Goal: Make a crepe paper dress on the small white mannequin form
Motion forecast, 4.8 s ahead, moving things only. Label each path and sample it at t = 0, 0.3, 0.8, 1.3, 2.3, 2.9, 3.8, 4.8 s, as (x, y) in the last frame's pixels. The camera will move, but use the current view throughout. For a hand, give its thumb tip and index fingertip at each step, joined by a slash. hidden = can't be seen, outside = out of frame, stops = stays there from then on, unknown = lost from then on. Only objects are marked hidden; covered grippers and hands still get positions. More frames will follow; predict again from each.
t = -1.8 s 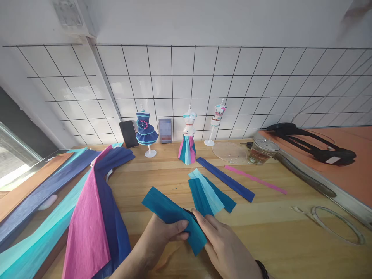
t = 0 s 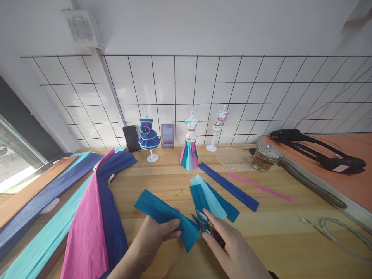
dark teal crepe paper piece: (169, 215) (173, 219) (181, 225) (181, 228) (177, 221) (178, 227) (182, 232) (187, 232)
small black and yellow snips: (206, 226) (215, 221) (207, 229) (208, 230) (206, 247) (204, 232) (203, 232) (197, 225)
left hand: (182, 216)/(176, 211) (186, 222)/(179, 214) (182, 213)/(186, 211) (175, 208)/(181, 209) (175, 212)/(177, 205) (178, 214)/(182, 210) (185, 217)/(187, 215) (192, 221)/(195, 222)
right hand: (208, 233)/(203, 210) (206, 228)/(207, 205) (202, 240)/(198, 211) (202, 240)/(197, 212) (207, 228)/(202, 256) (207, 239)/(199, 222) (206, 243)/(200, 219) (204, 243)/(196, 216)

